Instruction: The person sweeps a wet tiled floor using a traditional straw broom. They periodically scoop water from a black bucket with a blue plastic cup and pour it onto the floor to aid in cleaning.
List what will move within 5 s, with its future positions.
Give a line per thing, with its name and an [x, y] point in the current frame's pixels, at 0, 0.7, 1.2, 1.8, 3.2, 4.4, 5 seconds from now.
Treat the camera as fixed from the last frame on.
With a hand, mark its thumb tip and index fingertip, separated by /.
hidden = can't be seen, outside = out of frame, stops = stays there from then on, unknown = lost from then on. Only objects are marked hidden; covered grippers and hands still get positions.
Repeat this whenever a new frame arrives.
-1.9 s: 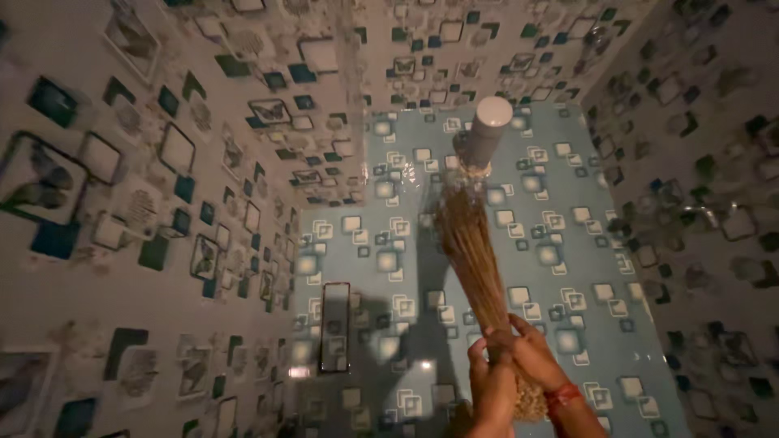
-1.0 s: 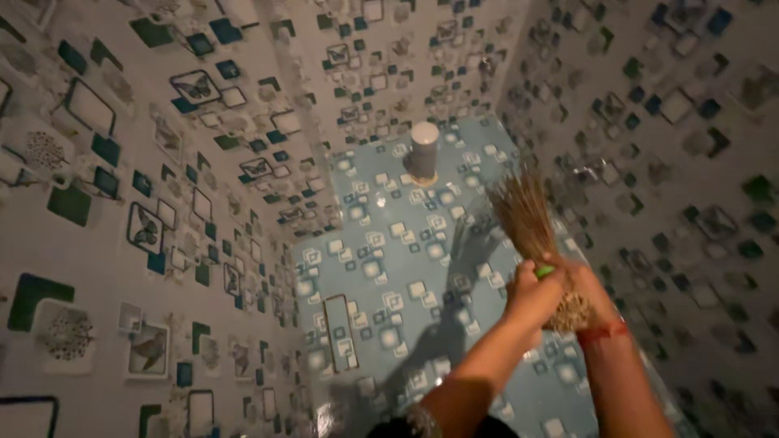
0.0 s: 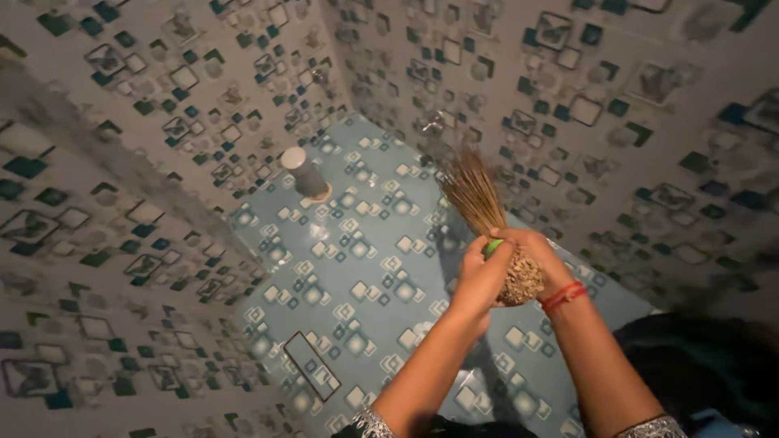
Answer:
straw broom: [487, 219] [543, 220] [560, 217] [577, 209] [593, 220] [643, 192] [636, 176]
left hand: [508, 240]/[508, 236] [585, 239]/[575, 236] [597, 237]/[593, 230] [609, 227]/[606, 225] [636, 233]/[613, 224] [730, 242]/[675, 220] [718, 240]/[665, 208]
right hand: [497, 229]/[493, 238] [555, 230]/[551, 240] [572, 227]/[562, 233] [596, 215]/[582, 225] [728, 228]/[705, 234] [740, 228]/[729, 235] [702, 251]/[743, 234]

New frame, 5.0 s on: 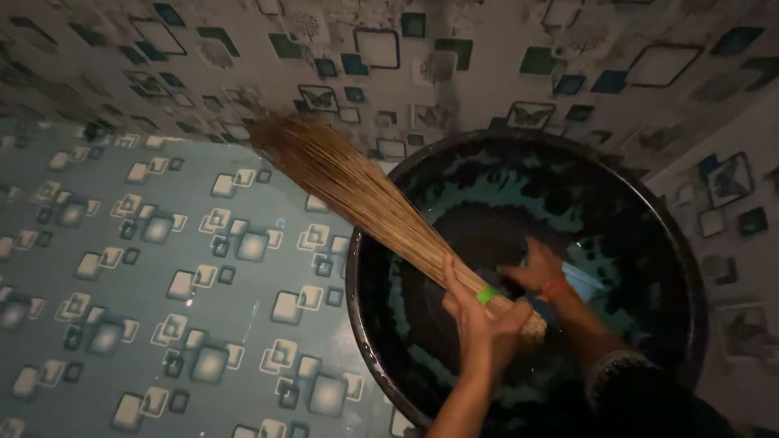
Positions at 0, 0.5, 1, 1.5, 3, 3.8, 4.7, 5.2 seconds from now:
straw broom: [389, 219] [398, 209] [370, 225] [369, 217] [185, 287] hidden hidden hidden
blue plastic mug: [575, 285] [558, 265] [494, 268] [482, 252] hidden hidden hidden hidden
left hand: [524, 305]/[444, 259] [535, 288]/[454, 243] [504, 310]/[431, 266] [505, 305]/[441, 262] [395, 383]/[270, 321] unknown
right hand: [500, 269]/[528, 233] [549, 280]/[556, 249] [506, 284]/[505, 260] [483, 285]/[473, 277] [537, 188]/[557, 167] [698, 279]/[708, 224] outside outside

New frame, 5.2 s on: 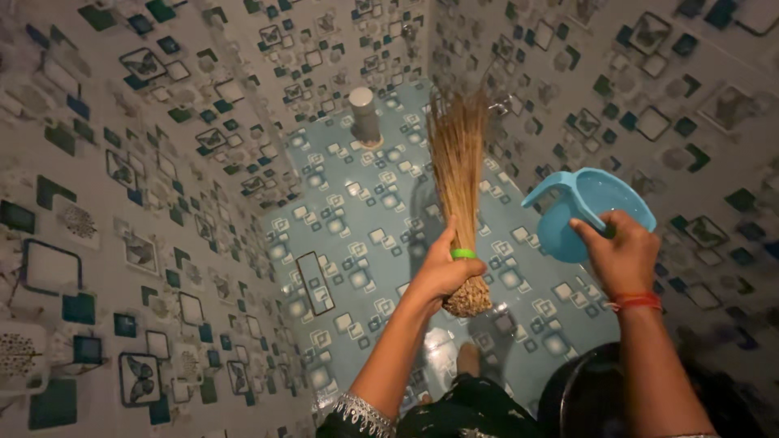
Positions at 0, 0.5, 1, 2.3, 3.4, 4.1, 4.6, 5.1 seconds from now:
straw broom: [460, 197] [479, 164] [499, 128] [473, 87] [452, 73] [434, 116] [445, 121] [442, 113]
blue plastic mug: [590, 215] [602, 158] [593, 118] [530, 68] [482, 46] [467, 98] [468, 84] [468, 103]
left hand: [482, 269]/[453, 218] [495, 225]/[469, 181] [519, 177]/[489, 148] [490, 107]/[482, 95] [470, 95]/[456, 90] [458, 147]/[441, 140] [468, 150]/[449, 152] [463, 140]/[443, 138]
right hand: [575, 223]/[597, 224] [586, 174]/[606, 175] [581, 139]/[596, 136] [541, 83]/[555, 83] [491, 63]/[501, 66] [472, 109]/[483, 108] [461, 94]/[474, 89] [477, 102]/[484, 110]

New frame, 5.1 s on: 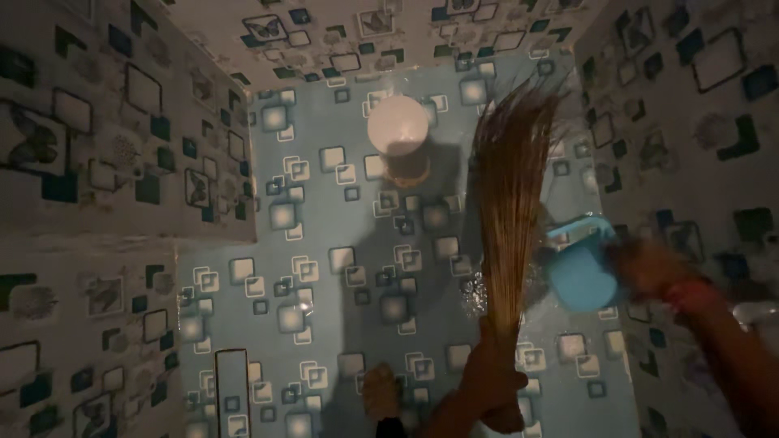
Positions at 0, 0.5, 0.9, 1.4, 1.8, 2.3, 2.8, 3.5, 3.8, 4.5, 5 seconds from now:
straw broom: [509, 243] [520, 261] [513, 284] [506, 293] [508, 298] [554, 317] [511, 287] [513, 273] [548, 266] [482, 245] [549, 294]
blue plastic mug: [584, 265] [595, 302] [608, 390] [598, 414] [599, 405] [602, 420] stops
left hand: [524, 378]/[482, 313] [538, 395]/[505, 323] [529, 421]/[506, 348] [515, 425]/[494, 365] [521, 426]/[496, 369] outside/[528, 399] [517, 414]/[490, 381] [569, 416]/[523, 363] [556, 387]/[535, 337] [520, 351]/[494, 307] [527, 393]/[521, 376]
right hand: [603, 250]/[607, 260] [605, 318]/[620, 323] [620, 409]/[622, 425] [594, 422]/outside [561, 386]/[588, 390] [528, 377]/[553, 366] [488, 350]/[512, 345] [518, 341]/[551, 314] [524, 328]/[543, 312] [488, 312]/[494, 278] [519, 365]/[541, 346]

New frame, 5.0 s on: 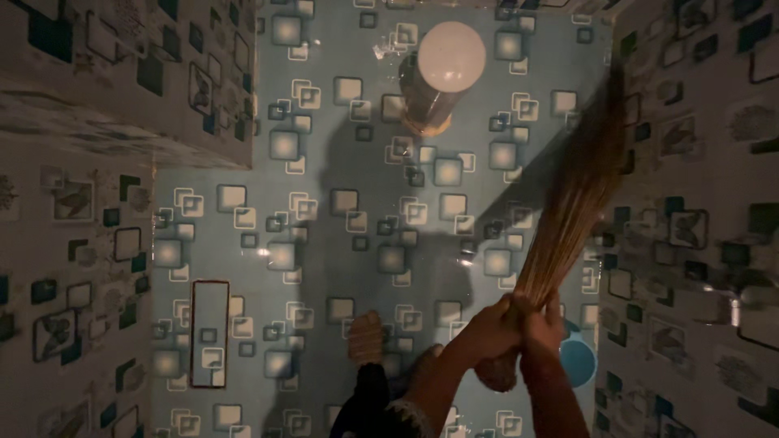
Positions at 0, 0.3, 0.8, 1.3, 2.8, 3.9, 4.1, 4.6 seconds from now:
straw broom: [562, 231] [502, 216] [501, 228] [510, 312] [335, 304] [398, 340] [403, 348] [382, 334]
left hand: [526, 324]/[516, 309] [489, 319]/[476, 296] [502, 362]/[478, 305] [480, 433]/[480, 405] [345, 437]/[344, 407] outside/[363, 400] outside/[367, 410] [353, 425]/[355, 391]
right hand: [519, 298]/[541, 283] [476, 291]/[480, 278] [482, 315]/[507, 279] [466, 387]/[464, 375] [332, 403]/[330, 393] [365, 406]/[379, 385] [364, 414]/[383, 387] [347, 387]/[367, 361]

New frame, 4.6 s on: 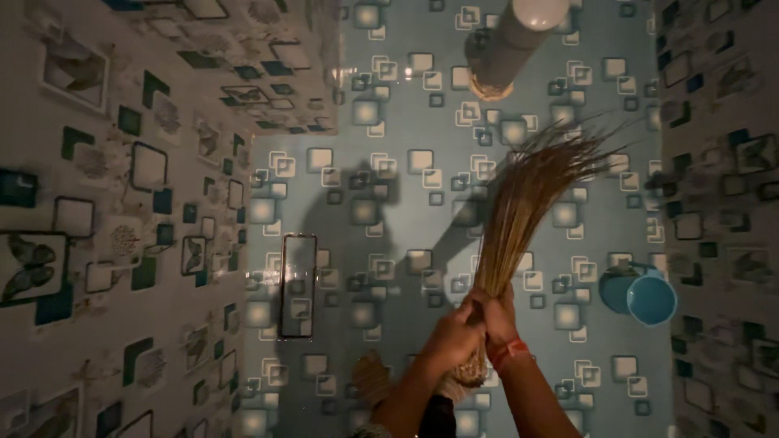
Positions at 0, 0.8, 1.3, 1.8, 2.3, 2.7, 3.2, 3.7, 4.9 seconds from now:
straw broom: [504, 243] [602, 262] [556, 251] [625, 216] [585, 175] [562, 176] [612, 221] [578, 219] [577, 242]
left hand: [484, 322]/[476, 300] [532, 376]/[538, 330] [542, 340]/[537, 330] [594, 323]/[582, 293] [562, 245]/[557, 230] [557, 238]/[545, 222] [587, 274]/[590, 254] [551, 271]/[559, 262] [543, 297]/[554, 284]
right hand: [476, 290]/[487, 273] [544, 335]/[566, 313] [539, 324]/[531, 307] [594, 292]/[620, 266] [552, 224]/[560, 212] [544, 217]/[547, 202] [588, 246]/[612, 228] [552, 246]/[560, 238] [546, 272]/[560, 253]

